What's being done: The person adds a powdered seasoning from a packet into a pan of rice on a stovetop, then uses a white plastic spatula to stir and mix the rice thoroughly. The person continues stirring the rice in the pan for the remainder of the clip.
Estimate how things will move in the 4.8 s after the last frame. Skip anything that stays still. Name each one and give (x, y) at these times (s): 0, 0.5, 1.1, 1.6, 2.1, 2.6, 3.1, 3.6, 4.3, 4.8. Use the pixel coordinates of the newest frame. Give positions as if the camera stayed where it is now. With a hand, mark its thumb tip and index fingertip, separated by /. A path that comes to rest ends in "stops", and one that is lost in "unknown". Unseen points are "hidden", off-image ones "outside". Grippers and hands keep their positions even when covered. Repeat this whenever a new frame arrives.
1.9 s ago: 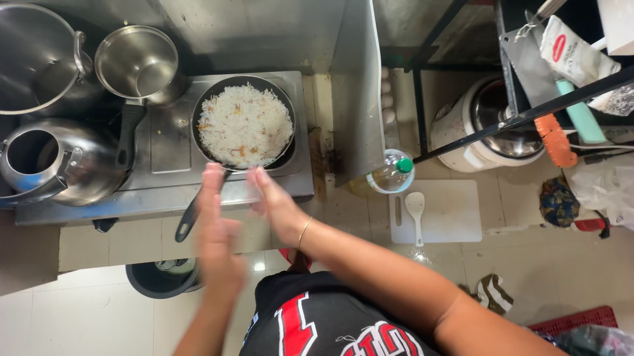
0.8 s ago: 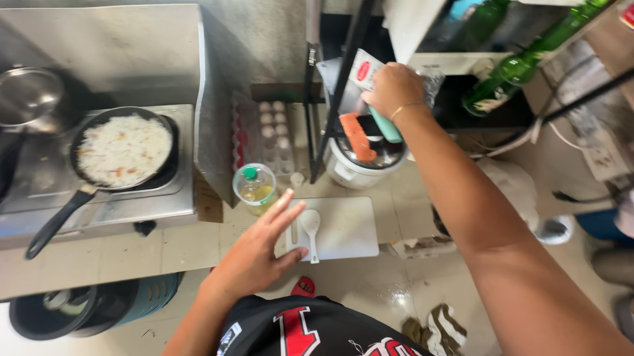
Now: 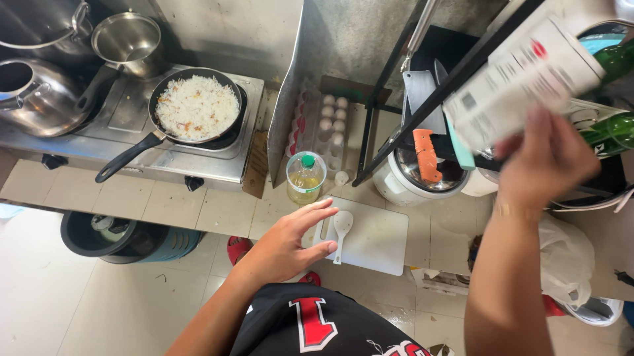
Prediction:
white black pepper packet: (520, 84) (350, 176) (204, 153) (185, 92) (207, 38) (176, 49) (190, 43) (188, 35) (168, 15) (192, 4)
left hand: (334, 248)/(337, 208) (362, 245)/(329, 174) (228, 198)/(230, 187) (200, 130)/(203, 120) (136, 94)/(124, 63) (153, 38)/(153, 5) (172, 48)/(177, 45) (170, 47)/(176, 42) (150, 39)/(153, 33) (176, 23)/(178, 18)
right hand: (535, 113)/(518, 118) (361, 206)/(361, 213) (228, 193)/(223, 177) (222, 139)/(215, 135) (234, 68)/(236, 62) (213, 63)/(213, 63) (218, 65)/(220, 63) (211, 60)/(213, 57) (193, 42)/(194, 43) (213, 29)/(215, 28)

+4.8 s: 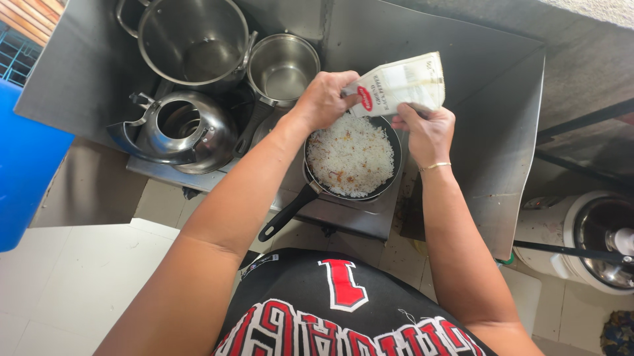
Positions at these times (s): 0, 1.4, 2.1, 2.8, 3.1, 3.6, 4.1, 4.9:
white black pepper packet: (398, 87) (371, 126) (373, 87) (413, 109) (409, 109) (388, 100) (389, 92) (376, 82)
left hand: (365, 97)/(366, 90) (339, 138)/(340, 131) (342, 100)/(340, 93) (379, 117)/(383, 109) (373, 118)/(377, 109) (363, 125)/(360, 115) (359, 105)/(361, 99) (349, 99)/(350, 91)
right hand: (401, 106)/(399, 103) (376, 144)/(375, 142) (380, 102)/(379, 98) (405, 122)/(402, 125) (401, 126)/(398, 128) (396, 122)/(391, 127) (390, 112)/(386, 114) (388, 98)/(386, 99)

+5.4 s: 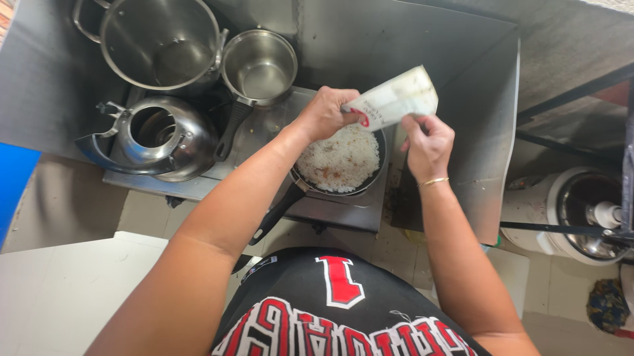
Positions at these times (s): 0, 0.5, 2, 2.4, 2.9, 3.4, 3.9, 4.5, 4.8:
white black pepper packet: (394, 100) (396, 117) (313, 93) (332, 85) (393, 103) (401, 106) (395, 106) (387, 113) (382, 95)
left hand: (365, 121)/(364, 113) (369, 140)/(367, 131) (296, 120)/(292, 111) (310, 107)/(307, 99) (364, 120)/(362, 113) (376, 126)/(376, 117) (369, 125)/(368, 118) (361, 133)/(360, 123) (354, 117)/(352, 110)
right hand: (405, 120)/(402, 122) (400, 134)/(398, 137) (321, 119)/(325, 125) (337, 109)/(339, 115) (390, 127)/(390, 128) (399, 129)/(397, 135) (385, 129)/(384, 134) (375, 140)/(376, 147) (370, 125)/(371, 134)

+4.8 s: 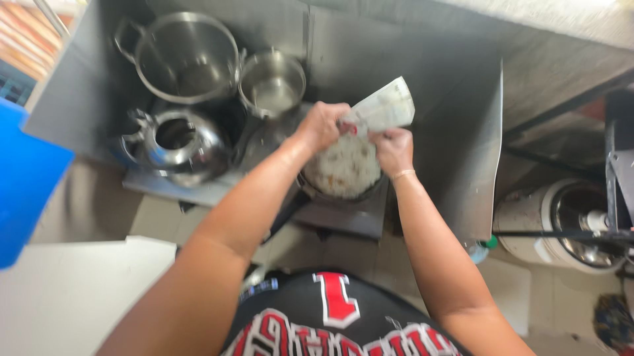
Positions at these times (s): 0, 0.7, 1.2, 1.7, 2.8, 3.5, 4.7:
white black pepper packet: (379, 109) (395, 148) (378, 122) (366, 95) (360, 147) (361, 153) (397, 122)
left hand: (353, 129)/(351, 123) (371, 164)/(372, 157) (353, 139)/(350, 131) (338, 111)/(339, 107) (336, 170)/(337, 162) (337, 171)/(339, 162) (367, 139)/(365, 128)
right hand: (368, 137)/(370, 146) (387, 169)/(388, 177) (369, 147)/(369, 153) (359, 117)/(361, 124) (356, 173)/(357, 177) (358, 173)/(358, 177) (387, 148)/(384, 148)

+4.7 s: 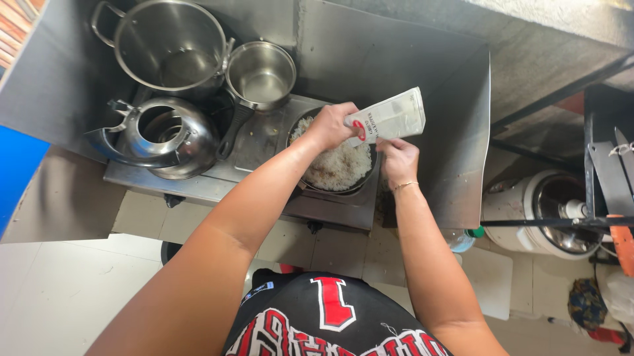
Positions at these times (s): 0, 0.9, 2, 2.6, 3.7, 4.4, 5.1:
white black pepper packet: (388, 117) (353, 156) outside outside outside hidden hidden
white plastic spatula: (453, 261) (453, 261) (453, 261) hidden (408, 246) (439, 299) (382, 132)
black frying pan of rice: (333, 153) (333, 153) (333, 153) (333, 153) (333, 153) (333, 153) (349, 161)
left hand: (359, 133)/(356, 122) (316, 113)/(303, 119) (534, 318)/(536, 267) (481, 277)/(511, 265) (321, 307)/(313, 277) (290, 243)/(286, 219) (294, 219)/(286, 220)
right hand: (378, 143)/(375, 143) (371, 180)/(372, 178) outside outside/(499, 311) (402, 270)/(412, 273) (432, 321)/(436, 332) (405, 139)/(407, 139)

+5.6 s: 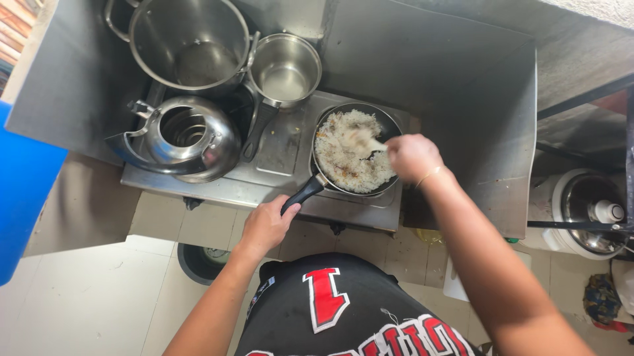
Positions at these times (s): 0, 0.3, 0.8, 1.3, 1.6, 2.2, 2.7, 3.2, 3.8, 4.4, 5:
white plastic spatula: (369, 144) (362, 161) (358, 133) (379, 144) (361, 117) (358, 159) (393, 168) (385, 160) (396, 147) (380, 150) (389, 176)
right hand: (391, 149)/(385, 147) (388, 173)/(379, 163) (387, 136)/(378, 135) (402, 150)/(391, 147) (390, 123)/(383, 121) (387, 168)/(376, 162) (419, 162)/(422, 160) (405, 166)/(399, 170) (420, 152)/(416, 149) (404, 165)/(398, 163) (413, 171)/(415, 170)

